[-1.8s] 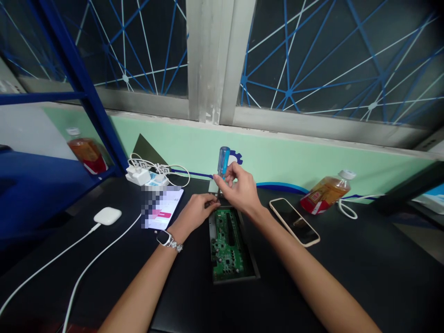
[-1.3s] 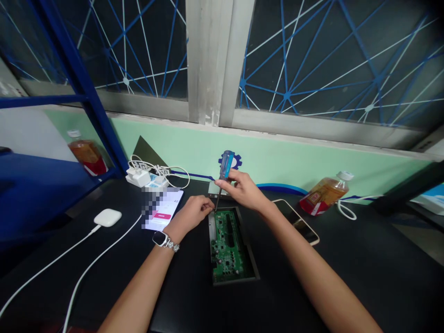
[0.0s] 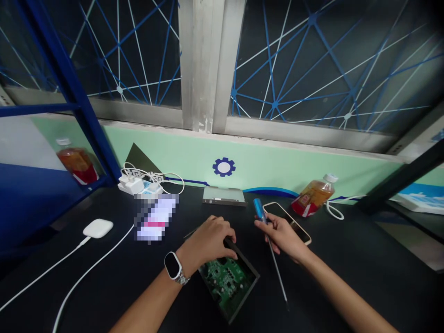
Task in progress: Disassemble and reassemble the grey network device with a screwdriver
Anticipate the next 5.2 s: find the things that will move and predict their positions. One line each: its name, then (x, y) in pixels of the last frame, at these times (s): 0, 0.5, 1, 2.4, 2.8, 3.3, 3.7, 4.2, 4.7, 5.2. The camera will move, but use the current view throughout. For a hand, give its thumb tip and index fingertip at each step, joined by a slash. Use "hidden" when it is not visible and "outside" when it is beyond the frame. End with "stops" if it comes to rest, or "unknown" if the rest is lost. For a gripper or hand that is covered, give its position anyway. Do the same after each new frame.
blue-handled screwdriver: (268, 242) (266, 257) (273, 269) stops
grey network device base with green circuit board: (226, 276) (220, 262) (214, 254) (227, 222) (232, 224) (233, 222) (238, 209) (222, 217) (222, 217) (226, 218)
grey metal device cover: (224, 195) (224, 195) (224, 195) (240, 219) (238, 222) (237, 221) (234, 209) (222, 226) (222, 228) (226, 230)
left hand: (239, 261)/(235, 246) (218, 233)/(213, 228) (210, 227)/(203, 226) (217, 201)/(214, 199) (220, 203)/(218, 200) (221, 201)/(220, 196) (196, 217)/(195, 214) (187, 221)/(188, 220) (191, 215)/(192, 213) (191, 223)/(192, 225)
right hand: (257, 221)/(259, 223) (251, 229)/(251, 213) (250, 231)/(257, 209) (255, 215)/(243, 217) (252, 219)/(242, 219) (243, 233)/(242, 209) (248, 230)/(250, 203) (248, 236)/(229, 218) (243, 235)/(228, 217) (245, 237)/(231, 219)

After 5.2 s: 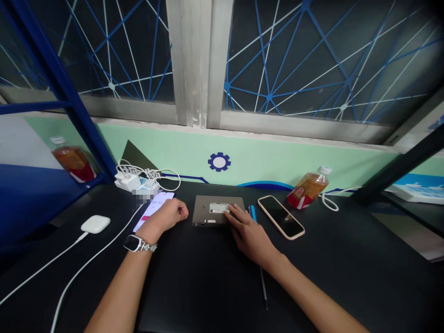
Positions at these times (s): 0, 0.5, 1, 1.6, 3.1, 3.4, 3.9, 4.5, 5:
blue-handled screwdriver: (259, 255) (259, 255) (255, 241) (276, 207) (285, 192) (244, 183) (240, 186) stops
left hand: (185, 217)/(186, 219) (214, 206)/(217, 208) (221, 210)/(221, 212) (219, 202)/(219, 203) (230, 214)/(231, 213) (234, 213)/(236, 211) (232, 214)/(235, 213) (232, 209)/(239, 210) (235, 211)/(231, 209)
right hand: (237, 229)/(224, 212) (235, 225)/(224, 204) (247, 236)/(255, 239) (263, 204)/(263, 205) (267, 195)/(260, 199) (236, 192)/(242, 205) (230, 196)/(241, 205) (233, 197)/(226, 193) (230, 197)/(235, 198)

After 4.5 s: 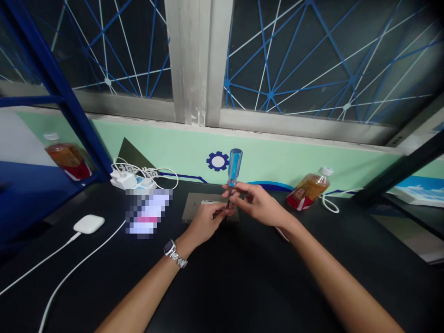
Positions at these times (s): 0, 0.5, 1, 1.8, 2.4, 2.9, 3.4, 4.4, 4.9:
blue-handled screwdriver: (231, 186) (234, 187) (236, 187) (234, 186) (235, 186) (235, 185) (235, 185) (255, 177) (295, 200)
left hand: (230, 211)/(237, 211) (233, 212)/(229, 210) (231, 211)/(237, 211) (233, 212)/(236, 206) (231, 212)/(238, 210) (230, 211)/(235, 210) (230, 211)/(237, 213) (219, 226)/(228, 224) (243, 271)/(252, 266)
right hand: (231, 198)/(223, 194) (228, 197)/(233, 198) (231, 198)/(225, 197) (230, 198)/(227, 197) (231, 197)/(228, 198) (231, 196)/(225, 194) (229, 197)/(224, 194) (243, 183)/(250, 190) (287, 199)/(282, 204)

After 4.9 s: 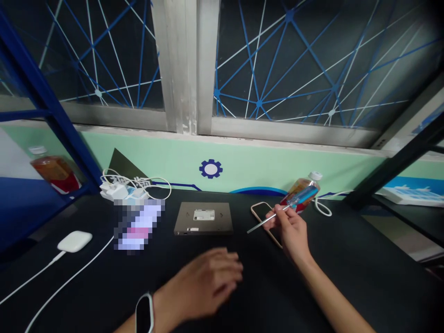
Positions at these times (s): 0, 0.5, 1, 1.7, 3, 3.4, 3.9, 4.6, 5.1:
blue-handled screwdriver: (284, 208) (288, 210) (286, 210) (282, 213) (235, 173) (222, 181) (219, 184) stops
grey network device base with green circuit board: (203, 218) (203, 218) (203, 218) (208, 217) (197, 238) stops
grey metal device cover: (203, 231) (203, 231) (203, 231) (213, 230) (206, 241) stops
left hand: (234, 287)/(245, 280) outside (260, 310)/(269, 295) (212, 233)/(219, 208) (207, 211)/(218, 207) (206, 211)/(217, 208) (206, 212)/(216, 210) (213, 208)/(218, 207) (216, 207)/(218, 207)
right hand: (278, 207)/(274, 212) (282, 207)/(277, 213) (281, 208)/(276, 214) (278, 209)/(272, 214) (226, 180)/(230, 184) (216, 187)/(220, 193) (214, 189)/(213, 192) (211, 195)/(208, 192) (212, 196)/(212, 198)

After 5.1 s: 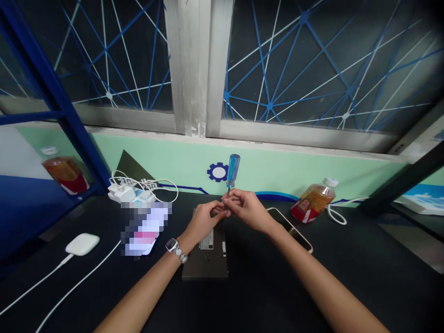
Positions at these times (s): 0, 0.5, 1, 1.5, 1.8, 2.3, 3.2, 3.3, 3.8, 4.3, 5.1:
blue-handled screwdriver: (230, 189) (228, 188) (228, 191) (231, 192) (233, 191) (230, 190) (229, 190) (228, 190) (224, 189) (232, 190) (268, 221)
left hand: (227, 213)/(229, 212) (224, 213)/(229, 211) (229, 214)/(233, 213) (226, 213)/(229, 214) (227, 215)/(232, 214) (226, 212)/(228, 222) (226, 214)/(228, 215) (227, 214)/(226, 215) (228, 215)/(231, 215) (227, 214)/(226, 212) (220, 234)/(223, 229)
right hand: (224, 201)/(223, 204) (225, 200)/(228, 200) (222, 202)/(223, 203) (221, 205)/(218, 204) (224, 202)/(227, 202) (225, 200)/(220, 202) (222, 203)/(225, 199) (223, 202)/(225, 203) (222, 202)/(223, 203) (225, 201)/(222, 202) (257, 224)/(260, 222)

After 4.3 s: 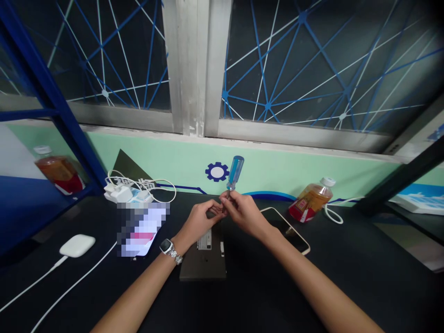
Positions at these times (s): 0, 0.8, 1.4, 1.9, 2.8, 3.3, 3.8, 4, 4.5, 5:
blue-handled screwdriver: (230, 190) (265, 222) (265, 224) (264, 223) (263, 249) stops
grey network device base with green circuit board: (204, 244) (204, 244) (204, 244) (204, 244) (221, 245) (223, 230) (221, 251) (228, 248) (226, 244) (222, 245)
grey metal device cover: (214, 248) (214, 248) (214, 248) (214, 248) (231, 249) (231, 233) (224, 246) (230, 244) (233, 240) (259, 215)
left hand: (225, 214)/(224, 212) (218, 234)/(221, 229) (211, 227)/(215, 229) (176, 225)/(178, 229) (209, 226)/(201, 231) (208, 219)/(203, 229) unknown
right hand: (223, 201)/(220, 202) (255, 224)/(258, 222) (255, 223)/(259, 223) (253, 223)/(256, 223) (249, 237)/(255, 236) (238, 240)/(240, 212) (248, 245)/(243, 237) (251, 230)/(252, 216) (247, 231)/(248, 243) (257, 221)/(263, 221)

